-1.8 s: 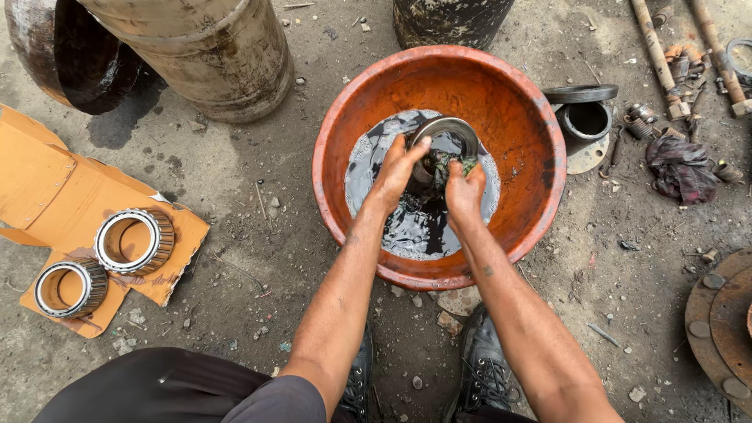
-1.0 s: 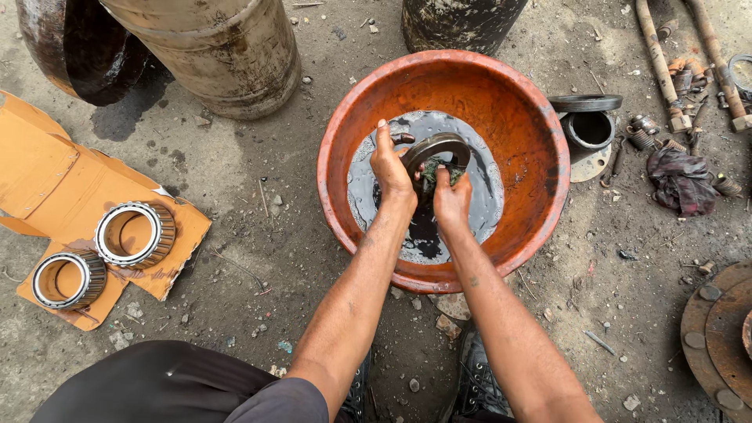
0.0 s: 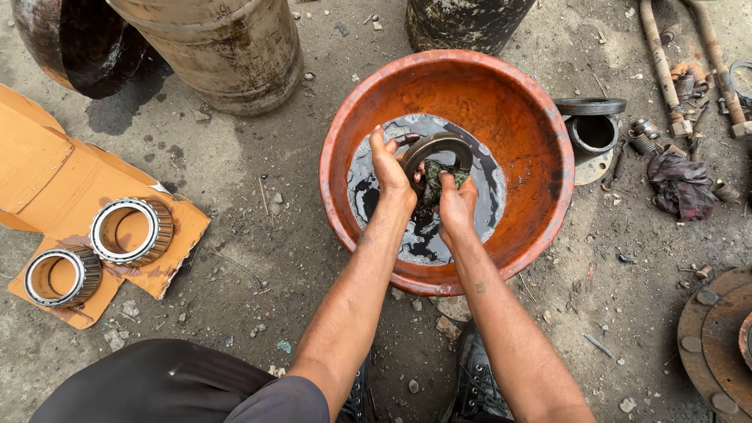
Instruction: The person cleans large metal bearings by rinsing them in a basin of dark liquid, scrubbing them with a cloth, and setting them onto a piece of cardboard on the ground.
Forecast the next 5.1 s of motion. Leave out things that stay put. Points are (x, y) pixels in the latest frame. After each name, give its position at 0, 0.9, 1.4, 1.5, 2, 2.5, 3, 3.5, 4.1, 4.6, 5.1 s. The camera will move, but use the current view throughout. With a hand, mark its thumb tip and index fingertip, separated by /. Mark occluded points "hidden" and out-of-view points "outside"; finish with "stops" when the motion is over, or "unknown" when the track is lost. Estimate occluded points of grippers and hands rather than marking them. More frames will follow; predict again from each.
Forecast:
steel bearing ring: (436, 162) (408, 175) (397, 179) (399, 177) (402, 177) (417, 184) (415, 171) (420, 168) (440, 167) (444, 160) (444, 169)
dark green scrubbing cloth: (441, 182) (418, 191) (446, 190) (449, 187) (438, 175) (425, 160) (443, 190) (435, 179) (473, 175) (453, 155) (476, 166)
left hand: (379, 128)/(407, 137) (408, 142)/(418, 155) (396, 140)/(406, 149) (397, 139)/(408, 148) (393, 137)/(410, 148) (409, 143)/(424, 154) (395, 143)/(424, 157) (407, 137)/(404, 159) (397, 139)/(421, 157) (418, 130)/(433, 177) (404, 133)/(429, 164)
right hand: (442, 171)/(442, 164) (424, 187)/(418, 184) (455, 182)/(460, 175) (441, 203)/(456, 155) (448, 234)/(429, 199) (421, 167)/(423, 140) (433, 194)/(438, 172) (427, 176)/(439, 158) (479, 151)/(469, 150) (432, 154)/(437, 145) (497, 148)/(480, 135)

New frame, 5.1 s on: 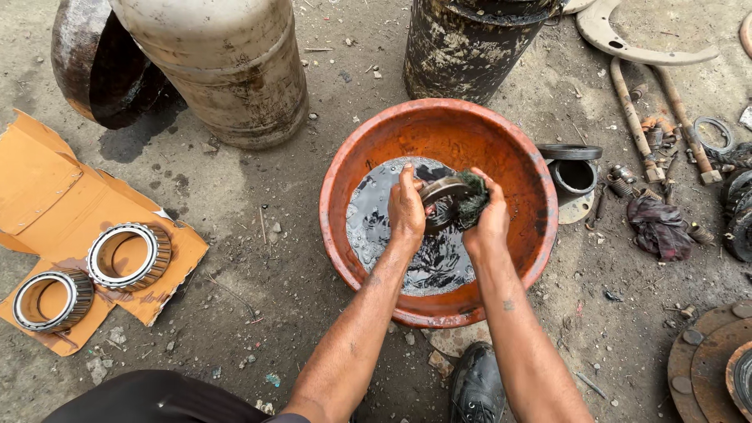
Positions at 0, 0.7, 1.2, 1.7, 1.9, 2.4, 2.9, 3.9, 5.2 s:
steel bearing ring: (442, 200) (447, 211) (433, 196) (440, 201) (444, 198) (451, 195) (451, 197) (444, 183) (398, 208)
dark green scrubbing cloth: (471, 197) (462, 224) (446, 194) (456, 205) (453, 216) (460, 202) (451, 218) (451, 210) hidden
left hand: (405, 166)/(428, 194) (406, 173)/(436, 206) (419, 164)/(425, 184) (409, 160)/(428, 173) (401, 161)/(434, 173) (450, 166)/(446, 183) (401, 167)/(429, 177) (397, 164)/(422, 173) (371, 179)/(397, 184)
right hand: (490, 182)/(475, 169) (477, 195)/(462, 197) (447, 206)/(445, 173) (444, 214)/(452, 194) (447, 209)/(444, 205) (456, 214)/(471, 197) (451, 208)/(450, 204) (452, 196)/(448, 194) (446, 244)/(428, 232)

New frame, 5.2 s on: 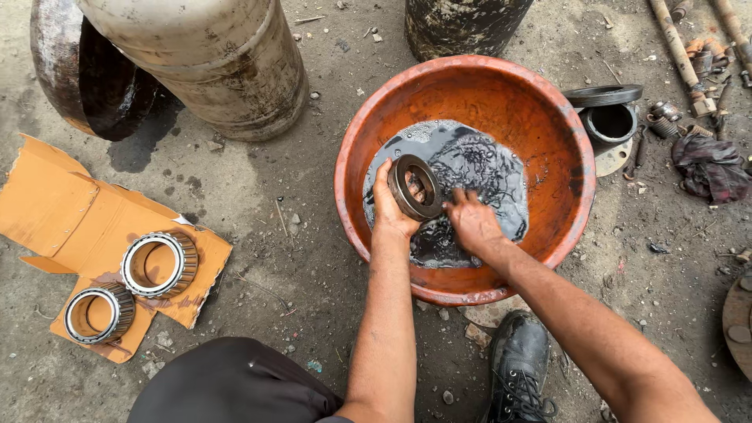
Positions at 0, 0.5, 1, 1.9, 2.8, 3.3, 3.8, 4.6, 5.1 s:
steel bearing ring: (415, 188) (429, 192) (435, 194) (416, 186) (428, 191) (429, 191) (432, 189) (411, 188) (426, 196)
dark green scrubbing cloth: hidden (440, 171) (447, 176) (475, 196) (442, 186) (439, 185) (450, 202) (460, 205) (429, 182)
left hand: (383, 161)/(411, 163) (416, 162)/(441, 163) (422, 160)/(447, 166) (393, 156)/(412, 158) (416, 160)/(431, 168) (415, 155)/(436, 163) (426, 163)/(436, 162) (384, 161)/(400, 158) (412, 161)/(411, 168)
right hand: (469, 218)/(449, 207) (434, 175)/(432, 159) (442, 192)/(435, 176) (470, 233)/(461, 211) (434, 191)/(437, 175) (449, 205)/(440, 187) (444, 194)/(450, 190) (455, 205)/(454, 190) (416, 188)/(421, 160)

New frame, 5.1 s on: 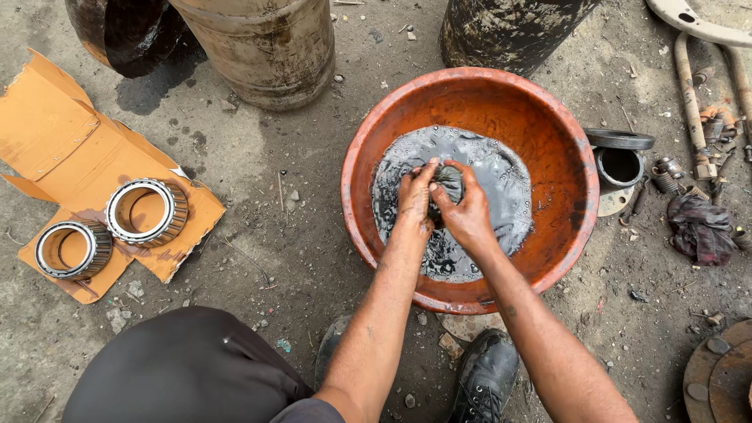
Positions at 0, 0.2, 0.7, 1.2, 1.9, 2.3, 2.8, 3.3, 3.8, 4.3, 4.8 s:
steel bearing ring: (437, 197) (453, 196) (454, 204) (459, 195) (461, 198) (465, 187) (464, 180) (454, 193) (459, 190) (450, 173) (426, 195)
dark green scrubbing cloth: (447, 183) (478, 174) (470, 176) (470, 185) (469, 189) (495, 184) (505, 179) (474, 189) (482, 191) (464, 202) (455, 197)
left hand: (431, 160)/(427, 167) (431, 162)/(436, 180) (444, 154)/(445, 183) (445, 144)/(444, 165) (456, 147)/(450, 164) (429, 143)/(446, 150) (424, 140)/(450, 148) (427, 148)/(448, 160) (432, 146)/(449, 163) (408, 150)/(428, 160) (422, 159)/(432, 172)
right hand: (433, 186)/(443, 160) (471, 174)/(469, 168) (464, 197)/(472, 145) (466, 198)/(474, 176) (468, 201)/(462, 158) (469, 183)/(472, 177) (483, 179)/(488, 173) (456, 191)/(469, 177) (465, 193)/(471, 182) (450, 190)/(454, 187) (440, 207)/(444, 189)

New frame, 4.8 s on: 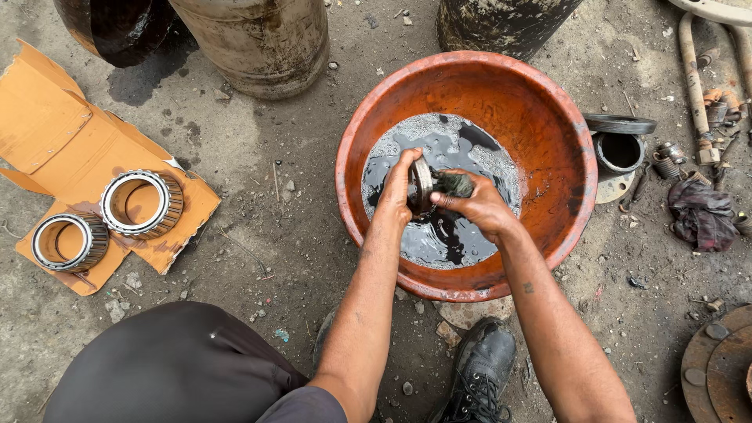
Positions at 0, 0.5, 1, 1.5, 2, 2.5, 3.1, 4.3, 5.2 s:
steel bearing ring: (421, 186) (411, 172) (416, 177) (425, 186) (423, 179) (440, 176) (422, 173) (416, 174) (434, 176)
dark green scrubbing cloth: (450, 187) (475, 183) (430, 160) (432, 164) (445, 194) (464, 191) (464, 205) (426, 186) (478, 215)
left hand: (417, 149)/(427, 162) (382, 143)/(413, 151) (401, 145)/(427, 150) (413, 149)/(444, 157) (413, 141)/(429, 148) (443, 148)/(428, 149) (383, 153)/(420, 147) (405, 145)/(422, 154) (458, 166)/(453, 149)
right hand: (434, 197)/(439, 179) (473, 217)/(462, 189) (421, 171)/(423, 143) (425, 170)/(426, 149) (436, 192)/(438, 182) (448, 178)/(455, 162) (471, 178)/(461, 185) (419, 199)/(417, 179) (477, 217)/(476, 193)

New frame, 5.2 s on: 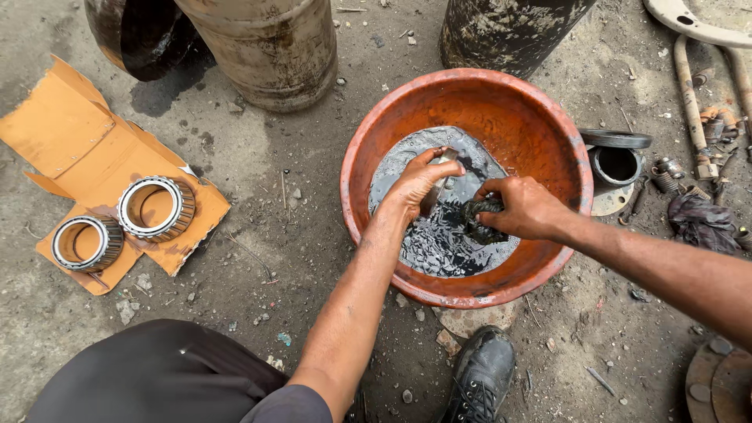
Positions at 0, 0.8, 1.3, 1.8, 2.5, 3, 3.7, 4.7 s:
steel bearing ring: (437, 179) (446, 202) (384, 205) (112, 120) (116, 141) (151, 136) (241, 124) (241, 124)
dark green scrubbing cloth: (483, 219) (492, 216) (467, 210) (491, 217) (506, 231) (412, 198) (474, 203) (469, 209)
dark greasy metal ring: (615, 139) (615, 139) (615, 139) (615, 139) (615, 139) (615, 139) (615, 139) (633, 105)
left hand: (462, 170)/(459, 154) (466, 225)/(464, 176) (408, 233)/(408, 170) (151, 131)/(117, 109) (97, 102)/(84, 118) unknown
right hand: (482, 220)/(482, 198) (487, 213)/(489, 197) (460, 203)/(463, 187) (483, 205)/(490, 192) (504, 219)/(509, 207) (415, 201)/(414, 185) (537, 156)/(533, 142) (623, 113)/(634, 109)

